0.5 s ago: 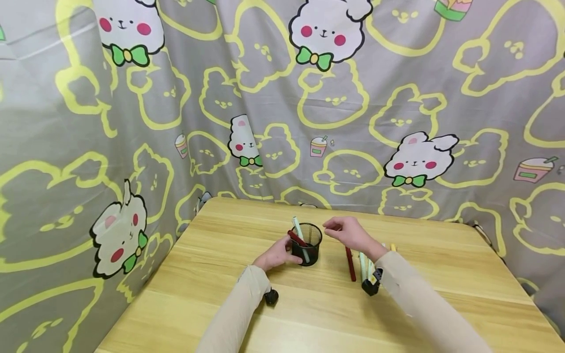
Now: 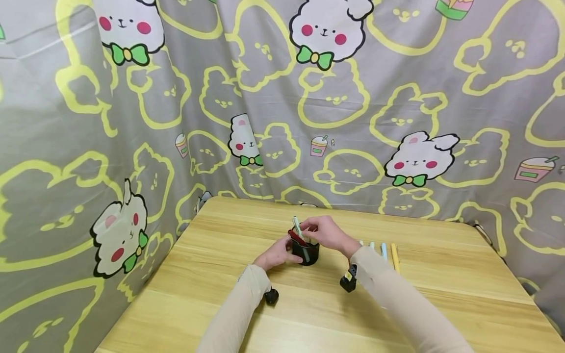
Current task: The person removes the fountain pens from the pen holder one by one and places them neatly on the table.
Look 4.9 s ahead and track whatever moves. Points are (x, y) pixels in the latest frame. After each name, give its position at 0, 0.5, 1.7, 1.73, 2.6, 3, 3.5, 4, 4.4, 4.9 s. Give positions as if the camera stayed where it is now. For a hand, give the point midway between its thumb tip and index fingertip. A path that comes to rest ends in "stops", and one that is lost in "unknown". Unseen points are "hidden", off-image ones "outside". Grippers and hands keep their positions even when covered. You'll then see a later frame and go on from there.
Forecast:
dark red fountain pen: (298, 239) (299, 241) (303, 245) (304, 245) (321, 229) (333, 221) (356, 214) (386, 216) (404, 222) (419, 231)
right hand: (301, 233) (292, 233) (298, 232) (298, 231) (326, 211) (347, 202) (375, 196) (404, 199) (423, 205) (437, 211)

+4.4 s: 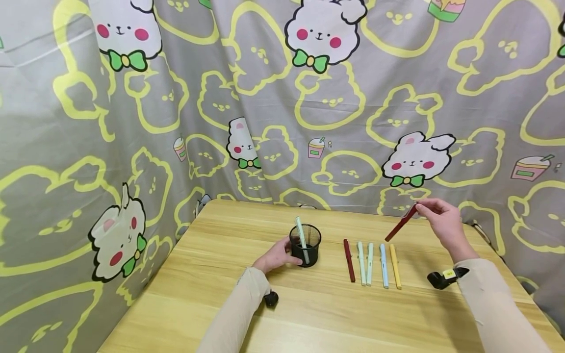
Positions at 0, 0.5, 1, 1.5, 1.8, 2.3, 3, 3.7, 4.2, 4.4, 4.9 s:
dark red fountain pen: (402, 223) (417, 231) (423, 241) (421, 251) (419, 256) (417, 261) (416, 263) (413, 268) (411, 270) stops
right hand: (419, 205) (434, 211) (435, 219) (429, 226) (427, 230) (423, 234) (420, 238) (411, 243) (407, 246) (406, 246) (402, 248)

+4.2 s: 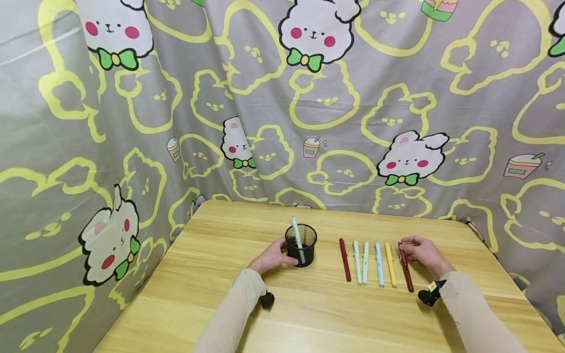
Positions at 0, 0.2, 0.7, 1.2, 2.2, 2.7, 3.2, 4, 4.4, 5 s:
right hand: (402, 245) (401, 245) (397, 246) (397, 248) (377, 230) (335, 225) (312, 225) (298, 222) (295, 222) (293, 222)

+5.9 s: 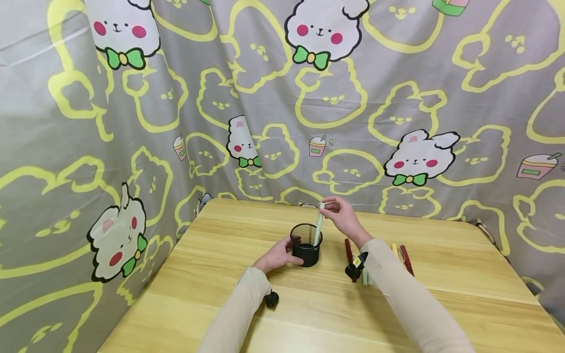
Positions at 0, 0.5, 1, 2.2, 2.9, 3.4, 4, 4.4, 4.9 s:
mint green fountain pen: (319, 226) (325, 218) (344, 214) (404, 242) (421, 258) (424, 264) (427, 267) stops
right hand: (322, 206) (334, 197) (355, 192) (406, 217) (419, 235) (421, 241) (422, 245) (420, 248) (420, 250)

